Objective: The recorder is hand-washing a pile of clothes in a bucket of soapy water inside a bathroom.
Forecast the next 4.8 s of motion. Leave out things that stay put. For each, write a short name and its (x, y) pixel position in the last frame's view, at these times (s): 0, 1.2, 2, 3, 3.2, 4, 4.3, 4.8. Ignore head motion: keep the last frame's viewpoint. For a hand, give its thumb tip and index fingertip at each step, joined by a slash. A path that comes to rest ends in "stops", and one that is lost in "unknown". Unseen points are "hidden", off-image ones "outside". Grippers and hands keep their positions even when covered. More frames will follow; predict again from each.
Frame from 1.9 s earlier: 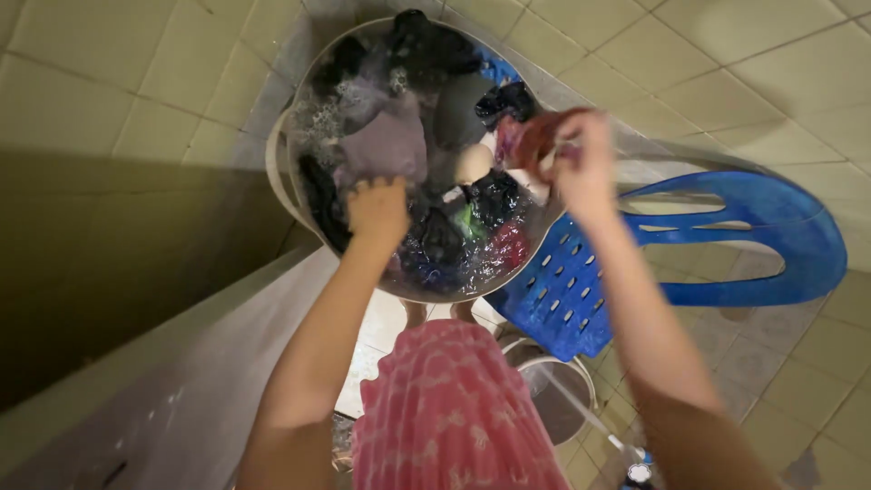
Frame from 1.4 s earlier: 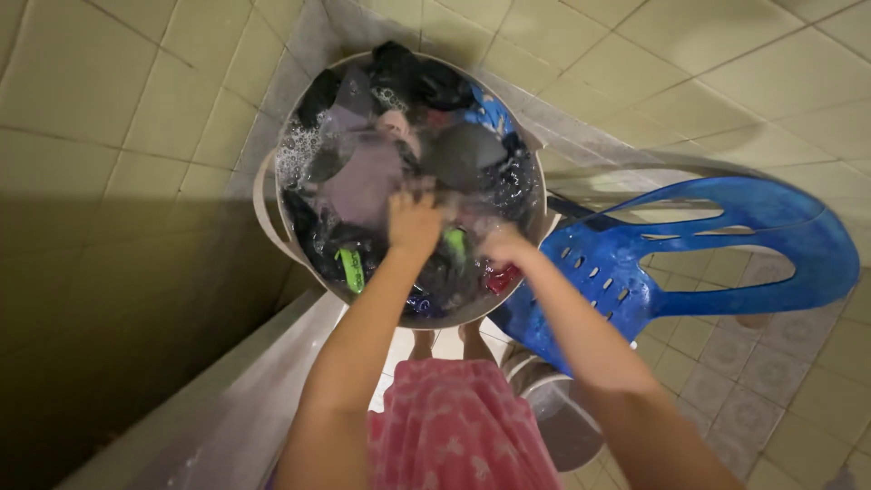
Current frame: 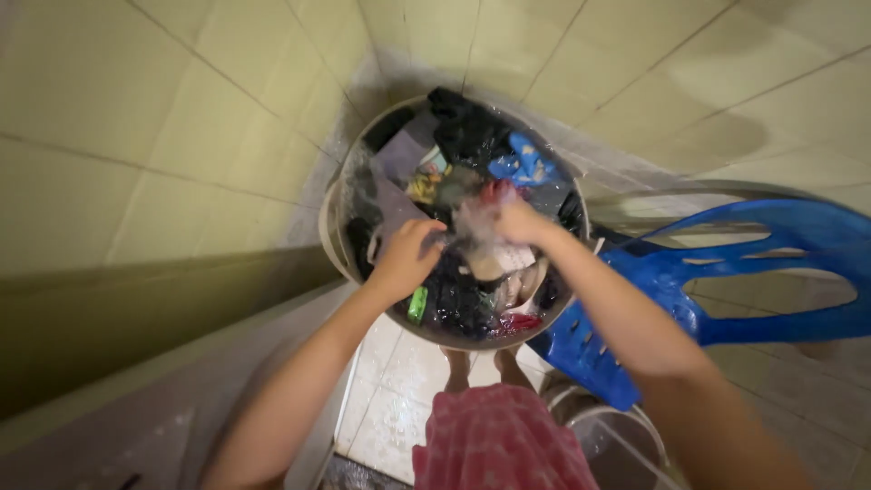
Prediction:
small pink garment: (490, 201) (474, 208) (428, 244) (453, 211) (442, 247) (408, 237) (436, 221) (446, 226)
left hand: (440, 245)/(440, 223) (393, 227)/(391, 232) (414, 236)/(414, 224) (434, 260)/(426, 226) (424, 263)/(421, 245) (392, 214)/(416, 213) (386, 231)/(380, 224) (421, 253)/(412, 242)
right hand: (489, 226)/(489, 224) (524, 149)/(545, 140) (426, 238)/(407, 199) (442, 256)/(445, 218) (446, 261)/(440, 252) (398, 237)/(396, 229) (475, 179)/(478, 183) (456, 254)/(455, 236)

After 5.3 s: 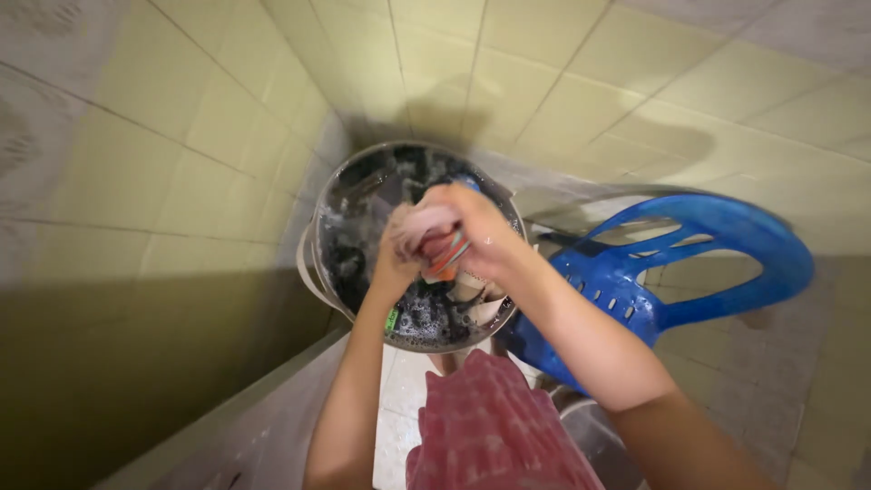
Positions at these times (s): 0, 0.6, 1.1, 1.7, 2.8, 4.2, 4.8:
small pink garment: (435, 238) (459, 245) (430, 245) (623, 349) (582, 274) stops
blue patterned garment: (467, 184) (467, 184) (467, 184) (467, 184) (447, 237) (486, 187) (423, 219)
left hand: (424, 260)/(417, 219) (461, 266)/(458, 210) (415, 227)/(423, 215) (457, 310)/(454, 295) (393, 270)/(375, 251) (420, 184)/(443, 194) (403, 240)/(405, 212)
right hand: (440, 191)/(436, 207) (493, 217)/(452, 234) (435, 267)/(454, 270) (622, 321)/(634, 294) (419, 279)/(421, 264) (418, 217)/(439, 209) (433, 244)/(451, 222)

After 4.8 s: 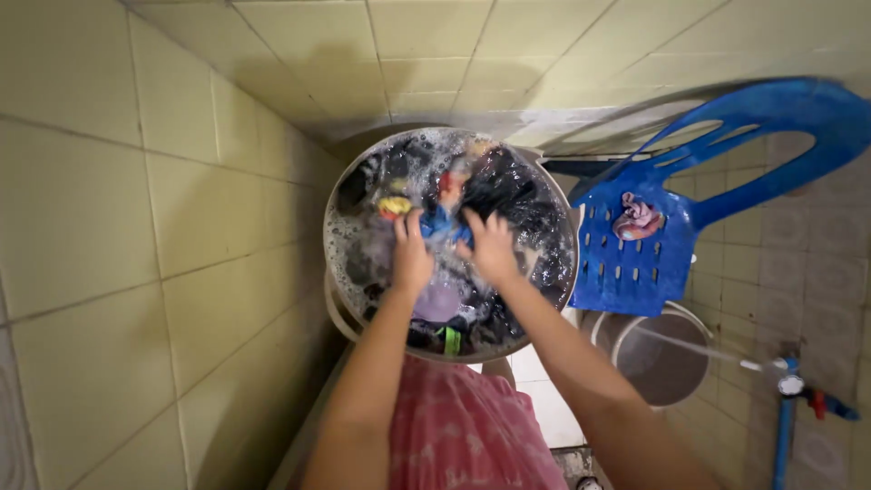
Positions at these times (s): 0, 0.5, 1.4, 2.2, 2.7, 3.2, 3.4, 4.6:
blue patterned garment: (445, 225) (466, 251) (451, 238) (754, 340) (452, 203) (496, 256) (572, 278) (514, 286)
left hand: (427, 247)/(421, 218) (475, 247)/(480, 226) (415, 266)/(415, 241) (614, 324)/(645, 313) (486, 250)/(490, 224) (472, 277)/(480, 221) (482, 258)/(490, 226) (533, 242)/(527, 252)
right hand: (461, 243)/(472, 211) (478, 252)/(470, 207) (497, 259)/(477, 223) (689, 350)/(708, 237) (474, 254)/(468, 236) (534, 252)/(533, 244) (641, 262)/(637, 249) (500, 304)/(513, 290)

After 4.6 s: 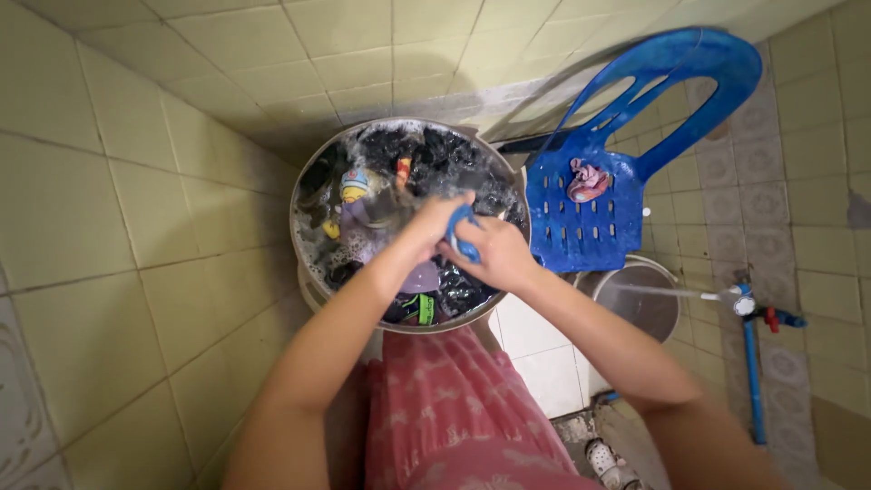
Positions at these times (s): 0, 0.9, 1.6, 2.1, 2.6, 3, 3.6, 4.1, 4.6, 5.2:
blue patterned garment: (463, 234) (555, 182) stops
black garment: hidden hidden (513, 191) (441, 182) (418, 180) (420, 216) (410, 171) (435, 198) (602, 168) (555, 173)
left hand: (471, 189)/(470, 202) (358, 226)/(358, 204) (383, 150)/(414, 149) (403, 175)/(419, 174) (399, 238)/(388, 190) (400, 221)/(398, 217) (371, 135)/(392, 140) (401, 173)/(407, 168) (359, 208)/(346, 199) (349, 205)/(337, 187)
right hand: (448, 248)/(457, 232) (411, 215)/(405, 188) (471, 218)/(470, 163) (438, 177)/(437, 163) (420, 207)/(401, 170) (427, 202)/(414, 194) (364, 201)/(382, 163) (430, 185)/(440, 182) (593, 166)/(613, 145) (400, 223)/(391, 207)

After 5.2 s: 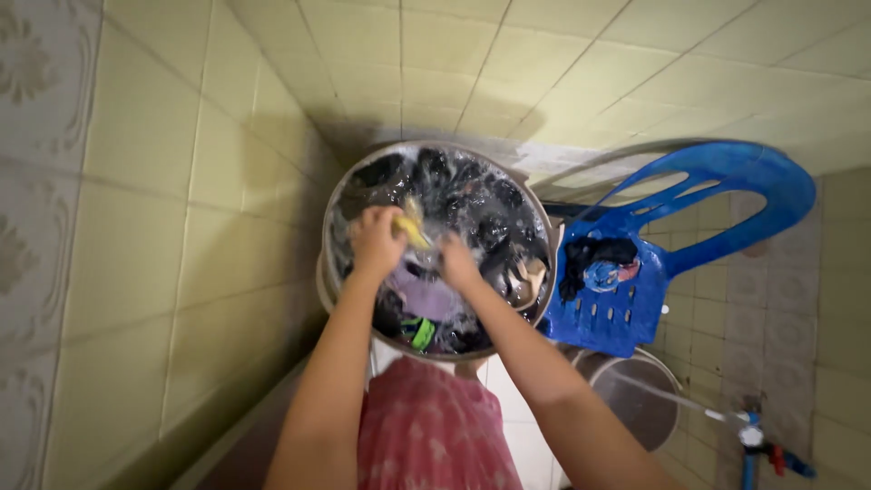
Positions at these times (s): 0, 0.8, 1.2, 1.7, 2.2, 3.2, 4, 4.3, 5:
yellow cartoon-print garment: (408, 229) (517, 242) (445, 256) (410, 242) (406, 295) (410, 263) (452, 247) (450, 231) (457, 227)
black garment: hidden (608, 275) (470, 239) (439, 272) (493, 251) (462, 204) hidden hidden hidden
left hand: (405, 233)/(400, 213) (439, 212)/(453, 220) (425, 209)/(411, 204) (402, 263)/(403, 249) (445, 213)/(491, 228) (397, 280)/(387, 248) (403, 205)/(433, 215) (379, 201)/(382, 201) (410, 250)/(405, 220)
right hand: (440, 261)/(436, 243) (594, 259)/(603, 242) (514, 268)/(491, 253) (448, 284)/(450, 271) (509, 259)/(517, 268) (431, 273)/(435, 254) (499, 241)/(486, 214) (497, 207)/(497, 183) (463, 224)/(458, 221)

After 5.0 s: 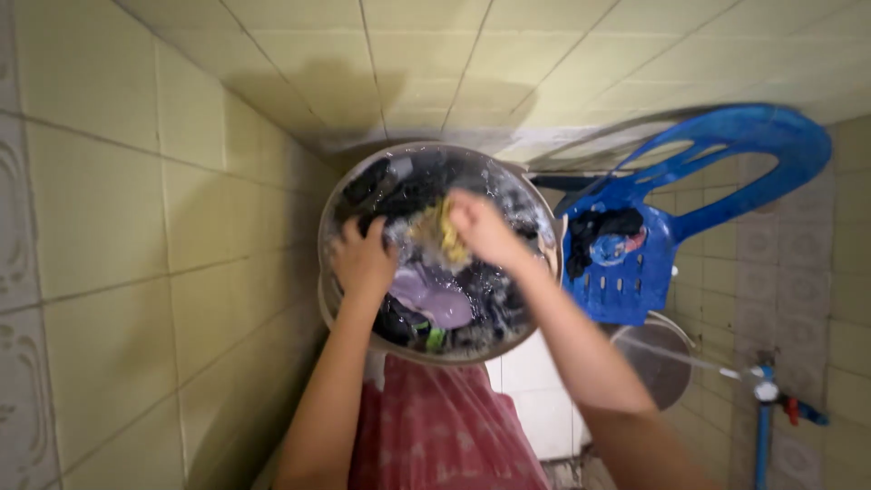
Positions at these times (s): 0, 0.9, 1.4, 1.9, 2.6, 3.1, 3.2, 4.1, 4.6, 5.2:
yellow cartoon-print garment: (445, 229) (433, 217) (452, 203) (558, 264) (430, 219) (481, 218) (502, 199) (432, 227) (502, 247) (463, 228)
left hand: (402, 253)/(393, 222) (392, 194)/(388, 186) (437, 288)/(425, 262) (458, 294)/(433, 266) (423, 244)/(422, 212) (409, 234)/(417, 187) (416, 207)/(437, 159) (420, 256)/(421, 239) (443, 241)/(443, 208) (451, 232)/(433, 200)
right hand: (452, 220)/(448, 218) (473, 191)/(473, 176) (439, 273)/(440, 257) (604, 246)/(637, 197) (444, 244)/(447, 225) (516, 224)/(522, 163) (533, 227)/(554, 140) (446, 252)/(447, 230) (566, 224)/(556, 198) (492, 229)/(464, 227)

